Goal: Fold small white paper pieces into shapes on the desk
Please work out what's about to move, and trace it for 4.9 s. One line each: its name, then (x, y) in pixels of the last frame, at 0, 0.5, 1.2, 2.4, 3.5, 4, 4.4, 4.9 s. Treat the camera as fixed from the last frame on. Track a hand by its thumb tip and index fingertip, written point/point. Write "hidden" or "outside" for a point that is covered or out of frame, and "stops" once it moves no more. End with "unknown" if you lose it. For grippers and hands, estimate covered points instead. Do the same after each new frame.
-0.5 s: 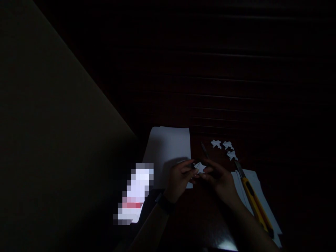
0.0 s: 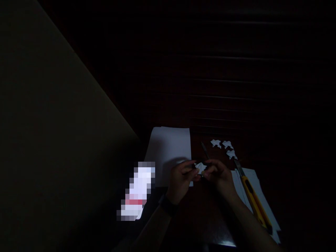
small white origami frog: (201, 168) (201, 168) (200, 169) (203, 170) (216, 249) (204, 218) (199, 220) (200, 204)
left hand: (198, 169)/(196, 162) (198, 169)/(196, 160) (197, 170)/(197, 161) (201, 171)/(199, 164) outside/(208, 233) (208, 222)/(201, 207) (200, 225)/(199, 211) (216, 244)/(213, 220)
right hand: (205, 172)/(207, 162) (208, 173)/(209, 165) (208, 172)/(205, 173) (207, 172)/(206, 175) outside (246, 219)/(238, 215) (236, 181)/(236, 176) (207, 160)/(203, 154)

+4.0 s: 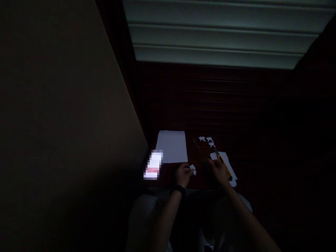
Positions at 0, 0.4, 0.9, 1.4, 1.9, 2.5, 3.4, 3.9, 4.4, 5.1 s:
small white origami frog: (193, 169) (190, 169) (191, 165) (193, 157) (192, 157) hidden hidden hidden hidden (192, 157)
slim pen: (196, 144) (196, 144) (197, 142) (213, 147) (201, 151) (200, 152) (199, 152) (199, 152) (199, 152) (202, 152)
left hand: (194, 170)/(191, 165) (190, 171)/(190, 165) (199, 181)/(198, 171) (202, 168)/(200, 160) stops
right hand: (210, 161)/(210, 166) (209, 151)/(210, 151) (195, 144)/(192, 142) (203, 141)/(204, 144) (195, 147)/(196, 151) (194, 150)/(196, 153) (194, 151)/(195, 153) (194, 151)/(194, 153) (194, 151)/(195, 154) (198, 150)/(199, 154)

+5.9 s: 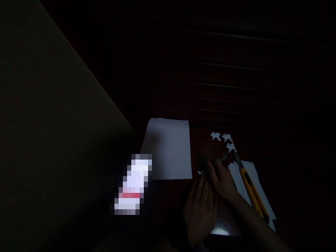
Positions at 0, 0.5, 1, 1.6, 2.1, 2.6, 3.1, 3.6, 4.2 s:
small white origami frog: (200, 174) (200, 174) (202, 174) (206, 178) (206, 178) (206, 178) (205, 175) (208, 171) (207, 159)
slim pen: (216, 163) (216, 163) (224, 165) (221, 182) (232, 173) (231, 178) (230, 182) stops
left hand: (218, 202)/(212, 184) (218, 202)/(212, 183) (217, 202)/(213, 181) (199, 180)/(198, 182) (202, 182)/(198, 185) (199, 187)/(198, 192) (195, 196)/(197, 204) stops
right hand: (209, 165)/(211, 171) (210, 166)/(211, 171) (217, 162)/(215, 162) (224, 178)/(213, 172) (233, 177)/(228, 172) (228, 181)/(225, 174) (207, 181)/(209, 188) (208, 181)/(210, 187) (215, 159)/(213, 157)

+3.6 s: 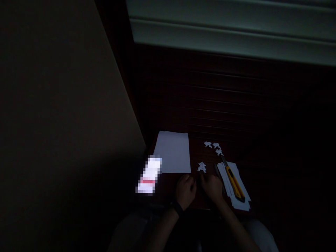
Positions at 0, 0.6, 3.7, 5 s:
small white origami frog: (202, 167) (202, 160) (207, 150) (207, 150)
white paper sheet: (172, 152) (172, 152) (171, 152) (197, 189)
right hand: (202, 172)/(204, 179) (207, 160)/(206, 159) (162, 156)/(162, 151) (207, 177)/(200, 175)

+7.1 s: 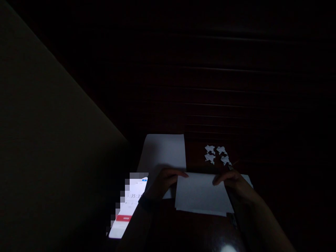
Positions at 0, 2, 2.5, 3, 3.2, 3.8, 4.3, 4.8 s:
white paper sheet: (202, 192) (204, 177) (198, 185) (196, 188) (202, 200) (217, 211) (216, 205) (221, 211)
left hand: (181, 177)/(186, 176) (167, 160)/(170, 161) unknown
right hand: (219, 182)/(217, 184) (220, 173)/(213, 172) (180, 231)/(177, 192) (210, 188)/(205, 180) (213, 196)/(207, 189) (223, 189)/(214, 185) (223, 184)/(218, 181) (224, 186)/(216, 178)

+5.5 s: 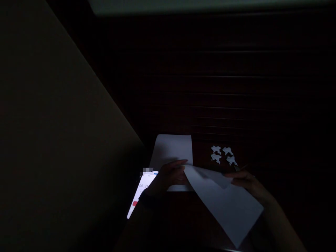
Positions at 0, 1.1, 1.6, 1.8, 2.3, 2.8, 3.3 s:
white paper sheet: (227, 198) (207, 198) (207, 186) (207, 186) (207, 186) (207, 188) (208, 197)
left hand: (185, 168)/(188, 164) (197, 168)/(196, 166) (200, 171)/(201, 164) (201, 171)/(200, 163) (201, 173)/(200, 166) (201, 174)/(199, 166) (204, 181)/(204, 174)
right hand: (231, 180)/(225, 175) (203, 181)/(203, 163) (213, 168)/(210, 160) (216, 168)/(212, 160) (216, 167)/(211, 161) (214, 168)/(210, 163) (216, 169)/(218, 159)

